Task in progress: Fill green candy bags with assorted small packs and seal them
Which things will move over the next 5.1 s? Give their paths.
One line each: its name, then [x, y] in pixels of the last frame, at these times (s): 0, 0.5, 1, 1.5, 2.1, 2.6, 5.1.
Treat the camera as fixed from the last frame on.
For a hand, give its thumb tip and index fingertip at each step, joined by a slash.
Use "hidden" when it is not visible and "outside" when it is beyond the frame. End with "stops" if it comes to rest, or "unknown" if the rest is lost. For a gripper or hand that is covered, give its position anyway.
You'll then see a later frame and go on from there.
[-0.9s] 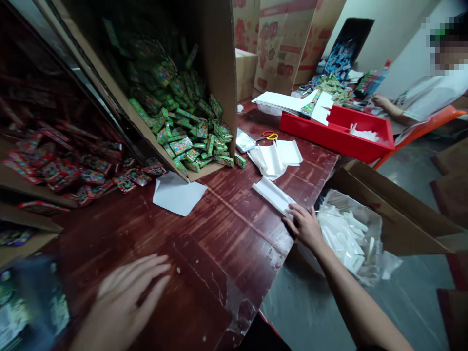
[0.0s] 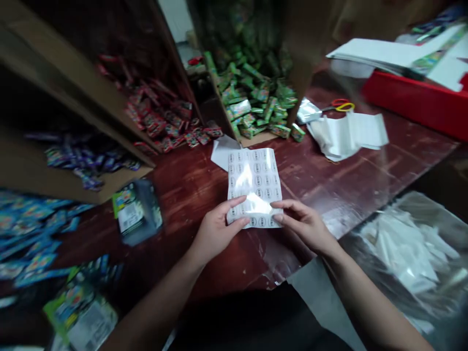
white sticker sheet: [254, 188] [200, 206] [177, 214] [189, 225] [207, 224] [207, 215] [233, 212]
left hand: [250, 219]/[246, 197] [197, 220]/[194, 199] [174, 211]/[178, 212] [185, 201]/[190, 202] [197, 198]/[200, 208] [212, 203]/[213, 203] [131, 206]/[101, 213]
right hand: [278, 218]/[274, 206] [234, 212]/[231, 196] [206, 208]/[204, 200] [212, 197]/[218, 194] [223, 194]/[230, 198] [220, 202]/[223, 199] [240, 200]/[244, 181]

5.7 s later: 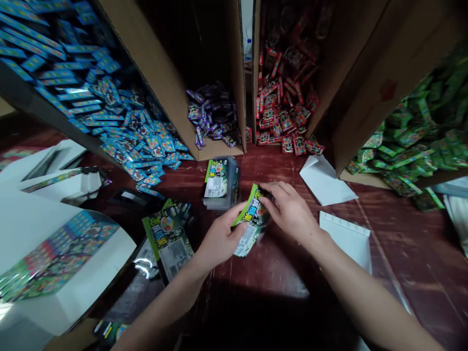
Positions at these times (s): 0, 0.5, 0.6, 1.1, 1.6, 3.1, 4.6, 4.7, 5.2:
green candy bag: [170, 244] [170, 244] [170, 244] [162, 226] [158, 216] stops
green candy bag: [250, 220] [270, 236] [269, 238] [253, 257] [244, 274] [243, 227] stops
small blue candy pack: hidden hidden hidden hidden hidden [178, 175] [299, 281] [302, 276] [302, 276]
small purple candy pack: hidden hidden hidden hidden hidden [230, 139] [312, 291] [314, 288] [314, 288]
left hand: [248, 224]/[251, 201] [265, 242]/[274, 225] [264, 243]/[272, 224] [184, 242]/[182, 217] [250, 258]/[254, 241] [178, 184]/[171, 168] [296, 285]/[312, 255] [306, 221]/[314, 209] [307, 147]/[303, 130]
right hand: [263, 198]/[257, 186] [287, 224]/[290, 216] [282, 222]/[287, 208] [274, 240]/[275, 240] unknown

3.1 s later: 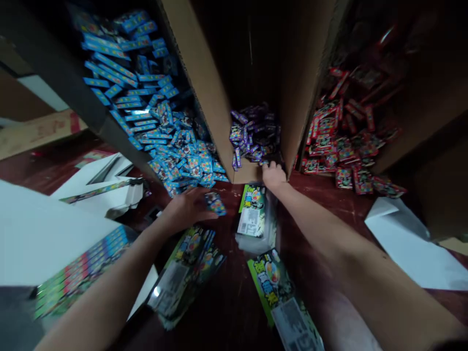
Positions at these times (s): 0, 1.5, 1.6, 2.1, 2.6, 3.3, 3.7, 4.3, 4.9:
green candy bag: [282, 302] [282, 302] [282, 302] [282, 302] [282, 302] [282, 302] [282, 302] outside outside
small blue candy pack: [215, 203] outside outside outside outside outside outside outside outside
small purple candy pack: [271, 164] outside outside outside outside outside outside outside outside
small red candy pack: hidden hidden hidden [360, 162] outside outside outside hidden hidden
left hand: [215, 216]/[209, 194] outside [404, 325]/[417, 304] [379, 185]/[372, 162] outside outside outside outside outside
right hand: [255, 177]/[257, 171] outside outside outside outside unknown

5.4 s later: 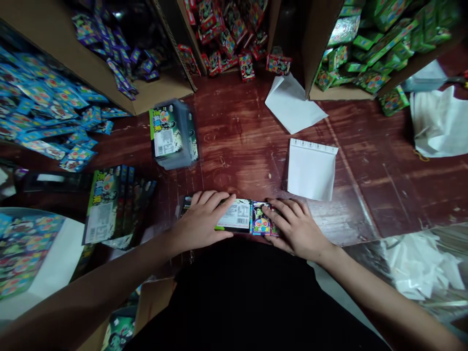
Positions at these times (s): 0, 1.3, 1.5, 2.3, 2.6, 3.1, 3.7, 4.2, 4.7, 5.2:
green candy bag: [217, 214] [208, 210] [209, 210] [203, 221] [205, 215] [206, 218] [219, 219] [225, 205] [255, 197] [250, 199]
small red candy pack: hidden [254, 208] [251, 210] [246, 212] [248, 209] [238, 211] [254, 217] hidden hidden hidden
small green candy pack: [310, 216] [310, 216] [310, 216] [310, 216] [310, 216] [310, 216] [267, 217] [265, 204] hidden hidden
left hand: [231, 234]/[238, 199] [226, 227]/[226, 195] [226, 227]/[226, 194] [235, 185]/[238, 173] [223, 231]/[221, 191] [216, 232]/[218, 199] [227, 237]/[231, 201] [234, 224]/[234, 189] [258, 183]/[250, 157] [239, 170]/[246, 171]
right hand: [270, 236]/[264, 210] [259, 223]/[250, 196] [254, 224]/[244, 199] [251, 224]/[242, 202] [257, 223]/[246, 204] [288, 238]/[283, 195] [272, 238]/[265, 207] [266, 222]/[255, 190] [275, 175]/[272, 167] [273, 180]/[276, 175]

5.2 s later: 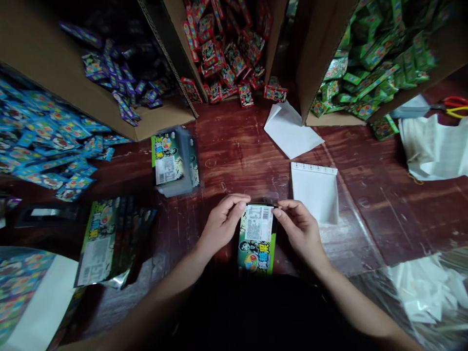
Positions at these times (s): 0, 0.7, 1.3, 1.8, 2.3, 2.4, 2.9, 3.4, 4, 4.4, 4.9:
green candy bag: [257, 239] [253, 243] [253, 245] [262, 235] [284, 232] [284, 232] [289, 231] [283, 234] [243, 187] [250, 212] [260, 235]
left hand: [243, 204]/[250, 203] [243, 207]/[246, 199] [248, 206]/[247, 208] [261, 205]/[261, 206] [298, 207]/[297, 207] [297, 206]/[296, 206] [296, 208]/[301, 203] [290, 213]/[293, 204] [212, 193]/[201, 185] [237, 247]/[221, 222] [248, 229]/[238, 203]
right hand: [278, 213]/[281, 206] [273, 212]/[271, 206] [264, 207]/[266, 208] [288, 199]/[281, 194] [299, 162]/[298, 164] [302, 163]/[301, 166] [328, 188]/[319, 173] [303, 208]/[309, 172] [291, 213]/[324, 179] [285, 208]/[324, 179] [279, 222]/[307, 187]

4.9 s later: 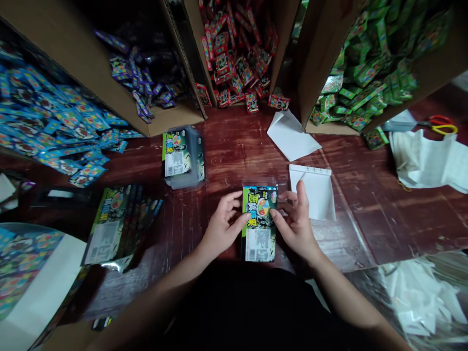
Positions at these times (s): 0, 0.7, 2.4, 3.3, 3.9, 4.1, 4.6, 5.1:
green candy bag: [260, 223] [270, 242] [232, 274] [117, 242] [127, 246] [124, 245] hidden hidden
stack of filled candy bags: [121, 226] [121, 226] [121, 226] [133, 240] [143, 244] [151, 244] [136, 258] [112, 257]
left hand: [249, 218]/[241, 195] [258, 211]/[259, 206] [208, 265]/[207, 246] [85, 280]/[73, 281] [99, 279]/[85, 284] [104, 283]/[119, 272] [72, 302]/[79, 317] [102, 292]/[68, 268]
right hand: [277, 212]/[304, 182] [286, 219]/[311, 187] [224, 226]/[220, 213] [131, 203]/[137, 184] [126, 214]/[138, 200] [126, 212]/[132, 203] [104, 218]/[123, 214] [87, 213]/[113, 209]

